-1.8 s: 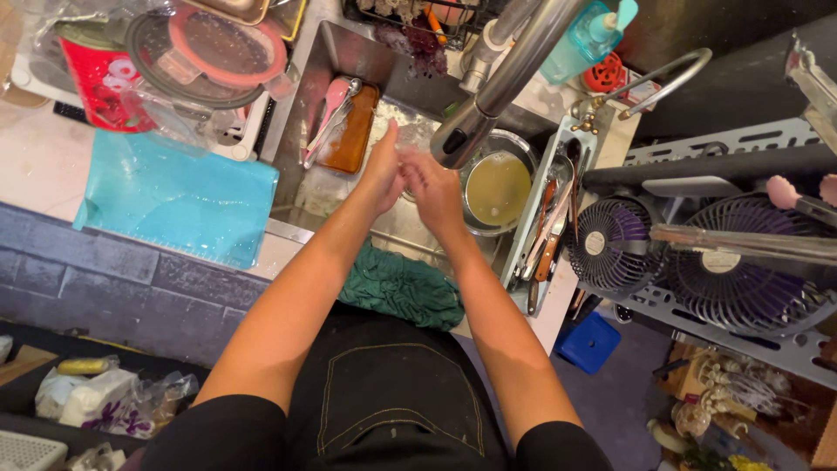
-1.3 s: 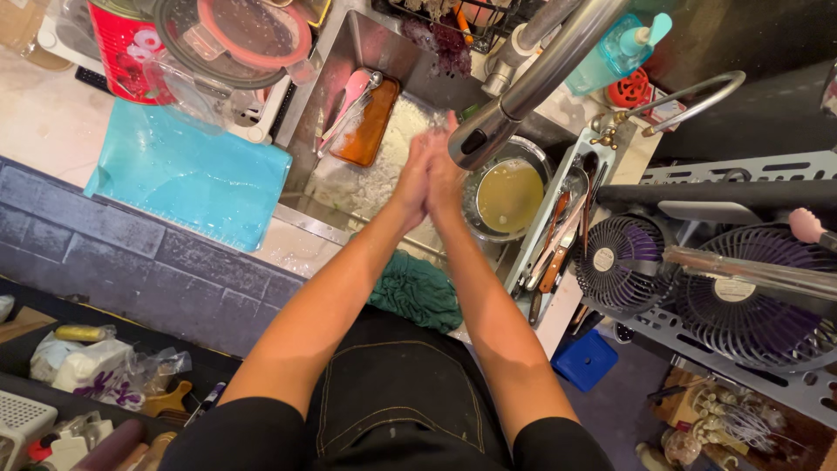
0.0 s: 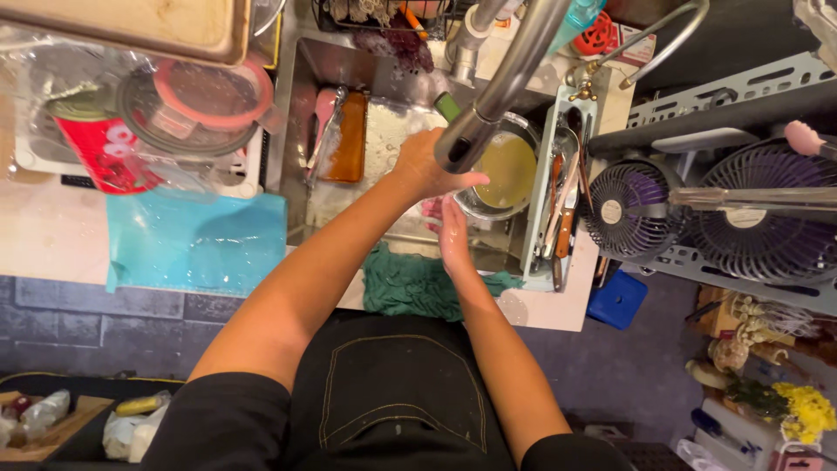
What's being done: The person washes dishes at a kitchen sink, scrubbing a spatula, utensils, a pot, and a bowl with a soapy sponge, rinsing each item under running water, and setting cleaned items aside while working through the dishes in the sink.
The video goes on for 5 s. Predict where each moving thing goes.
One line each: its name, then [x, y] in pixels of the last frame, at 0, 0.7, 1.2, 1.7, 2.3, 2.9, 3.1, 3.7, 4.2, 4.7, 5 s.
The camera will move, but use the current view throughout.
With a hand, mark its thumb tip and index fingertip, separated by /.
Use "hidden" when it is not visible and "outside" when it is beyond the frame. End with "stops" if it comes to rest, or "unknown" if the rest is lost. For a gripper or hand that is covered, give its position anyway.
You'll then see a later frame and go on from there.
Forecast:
clear glass bowl: [442, 196] [446, 196] [449, 197] [407, 149] [402, 173] [127, 107] stops
metal fork: hidden hidden hidden hidden hidden [341, 129] [356, 127] [444, 165] [429, 163] [415, 164] [407, 167]
left hand: [481, 180]/[462, 158] [459, 201]/[462, 180] [475, 159]/[474, 155] [407, 147]/[392, 153] [449, 177]/[447, 174] [152, 114]/[153, 95] [132, 131]/[117, 112] [303, 191]/[282, 144] [436, 178]/[434, 152] [426, 169]/[432, 173] [419, 169]/[416, 179]
right hand: [447, 195]/[430, 195] [442, 195]/[451, 191] [491, 170]/[471, 176] [415, 137]/[418, 130] [384, 168]/[379, 157] [321, 119]/[323, 119] [339, 119]/[340, 120] [449, 162]/[443, 156] [433, 166]/[434, 152] [429, 154]/[427, 150] [412, 154]/[410, 154]

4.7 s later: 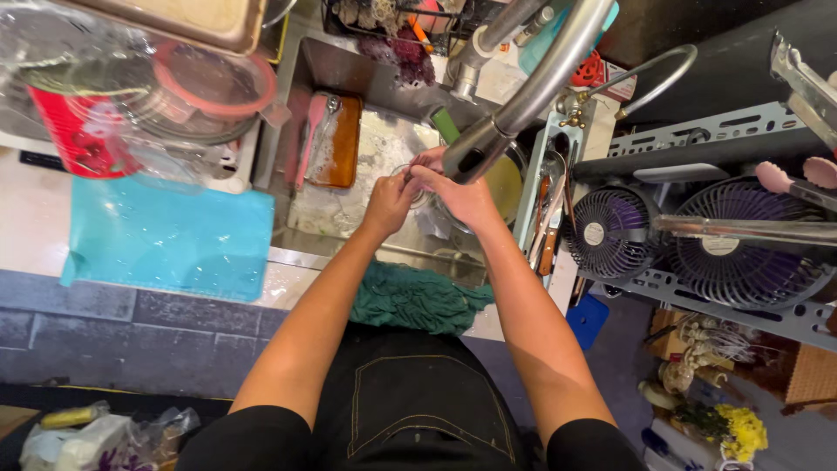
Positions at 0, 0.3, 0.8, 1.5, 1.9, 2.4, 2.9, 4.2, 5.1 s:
metal fork: [408, 174] [401, 177] [400, 183] [399, 181] [431, 170] hidden hidden [555, 197] [561, 201]
pink silicone spatula: [313, 124] [313, 124] [313, 124] [313, 124] [313, 124] [313, 124] [320, 139] [368, 154] [450, 187]
left hand: [418, 180]/[422, 185] [409, 179]/[404, 189] [411, 184]/[407, 193] [401, 187]/[393, 204] [430, 182]/[434, 176] [345, 134]/[332, 130] [337, 154]/[330, 160] [369, 160]/[368, 156] [443, 155]/[440, 170]
right hand: [425, 164]/[422, 161] [407, 163]/[405, 163] [408, 172]/[405, 171] [434, 153]/[435, 163] [448, 156]/[439, 160] [447, 147]/[440, 155] [412, 169]/[420, 150] [556, 211]/[573, 184] [435, 201]/[448, 179]

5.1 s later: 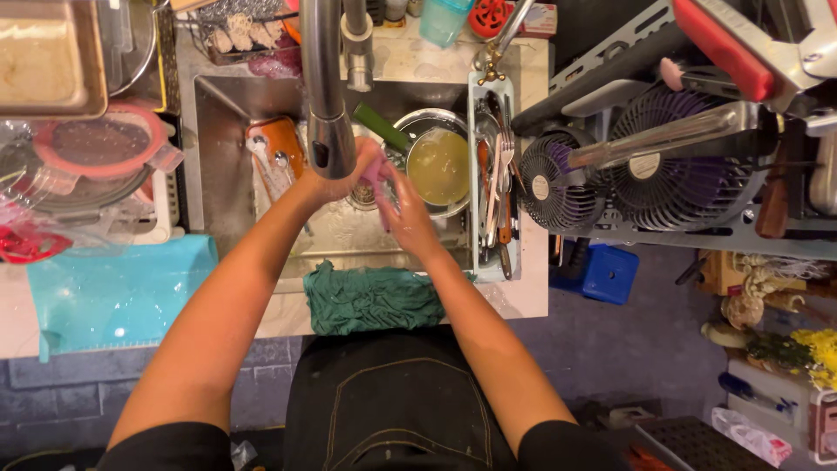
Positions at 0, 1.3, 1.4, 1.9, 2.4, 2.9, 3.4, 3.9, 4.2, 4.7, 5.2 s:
pink silicone spatula: [378, 181] [360, 191] [340, 188] [326, 153] [347, 165] [335, 157] [496, 188] [488, 223] [492, 211] [495, 180] [495, 180]
metal spoons: [269, 167] [269, 167] [269, 167] [278, 166] [290, 162] [287, 154] [303, 161] [327, 161] [342, 161] [369, 161] [330, 191]
left hand: [374, 150]/[380, 165] [351, 164]/[347, 162] [328, 162]/[330, 159] [305, 188]/[283, 177] [309, 180]/[297, 180] [307, 163]/[290, 174] [329, 182]/[323, 166] [341, 182]/[342, 181] [357, 170]/[355, 169] [366, 176]/[363, 170] [322, 199]/[318, 186]
right hand: [379, 197]/[388, 171] [362, 179]/[361, 200] [341, 172]/[338, 181] [324, 149]/[316, 121] [337, 151]/[334, 143] [329, 160]/[322, 162] [511, 163]/[514, 140] [499, 165]/[494, 139] [501, 162]/[498, 137] [415, 162]/[430, 143] [326, 127]/[307, 134]

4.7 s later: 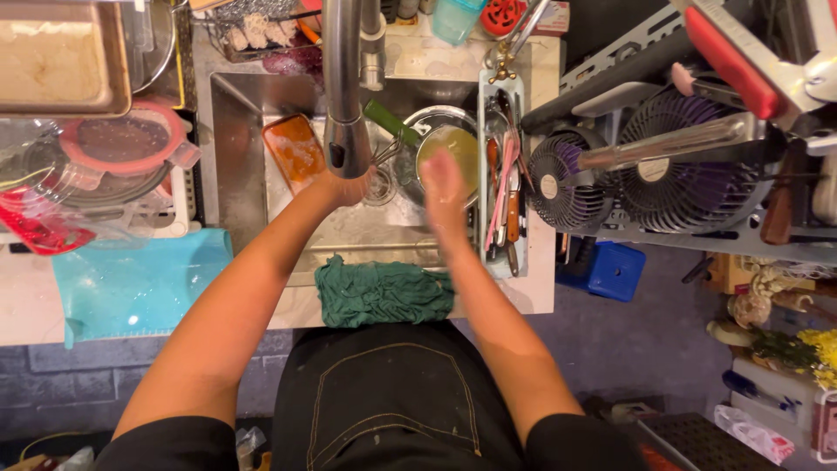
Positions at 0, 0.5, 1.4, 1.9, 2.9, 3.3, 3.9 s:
metal spoons: [379, 157] [341, 186] [395, 192] [376, 191] [374, 182] stops
left hand: [376, 171]/[372, 165] [333, 195]/[330, 182] [392, 198]/[393, 180] [384, 178]/[377, 180] [364, 160]/[376, 145] [372, 169]/[361, 170] [365, 190]/[362, 180]
right hand: [425, 159]/[440, 141] [338, 124]/[320, 131] [394, 205]/[393, 203] [369, 191]/[370, 217] [364, 192]/[356, 209] [365, 191]/[356, 203] [369, 188]/[362, 200]

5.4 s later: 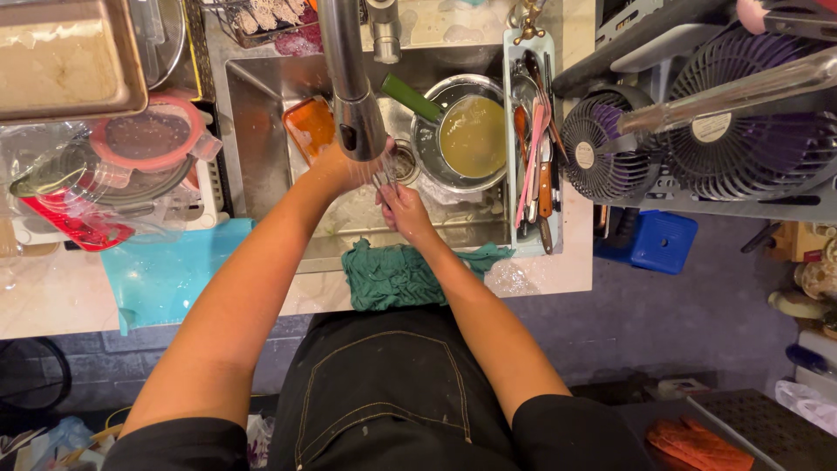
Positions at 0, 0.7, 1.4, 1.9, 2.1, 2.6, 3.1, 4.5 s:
metal spoons: [385, 177] [313, 124] [327, 106] [470, 157] [515, 164] [551, 144] [549, 151] [547, 150]
small rectangular wooden tray: [311, 128] [324, 142] [325, 146] [398, 153] [393, 175] [400, 160] [405, 158] [347, 141]
left hand: [393, 146]/[379, 150] [340, 164]/[335, 185] [307, 143]/[306, 138] [408, 139]/[404, 150] [377, 134]/[378, 134] [387, 129]/[374, 128] [387, 123]/[371, 110] [432, 145]/[421, 117]
right hand: [378, 179]/[374, 198] [335, 123]/[337, 124] [366, 134]/[373, 138] [482, 186]/[485, 174] [521, 198]/[525, 178] [539, 186]/[557, 162] [532, 201]/[542, 182] [427, 130]/[396, 129]

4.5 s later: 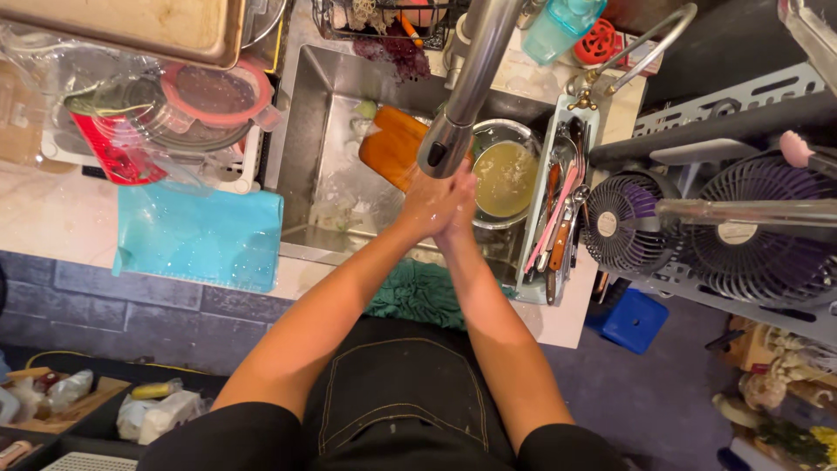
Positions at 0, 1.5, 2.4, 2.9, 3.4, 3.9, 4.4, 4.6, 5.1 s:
small rectangular wooden tray: [399, 150] [408, 143] [378, 137] [412, 151] [444, 164] [418, 172] [396, 140] [366, 163] [366, 176]
left hand: [470, 176]/[466, 148] [409, 148]/[414, 149] [383, 131]/[382, 132] [442, 153]/[442, 146] [453, 179]/[444, 157] [409, 149]/[390, 164] [401, 157]/[392, 143] [369, 169]/[355, 168] [362, 190]/[344, 186]
right hand: [469, 161]/[439, 152] [410, 140]/[406, 120] [398, 151]/[385, 144] [469, 145]/[457, 173] [467, 121]/[448, 136] [463, 173]/[432, 158] [403, 137]/[401, 144] [391, 125]/[404, 125] [498, 87]/[483, 66]

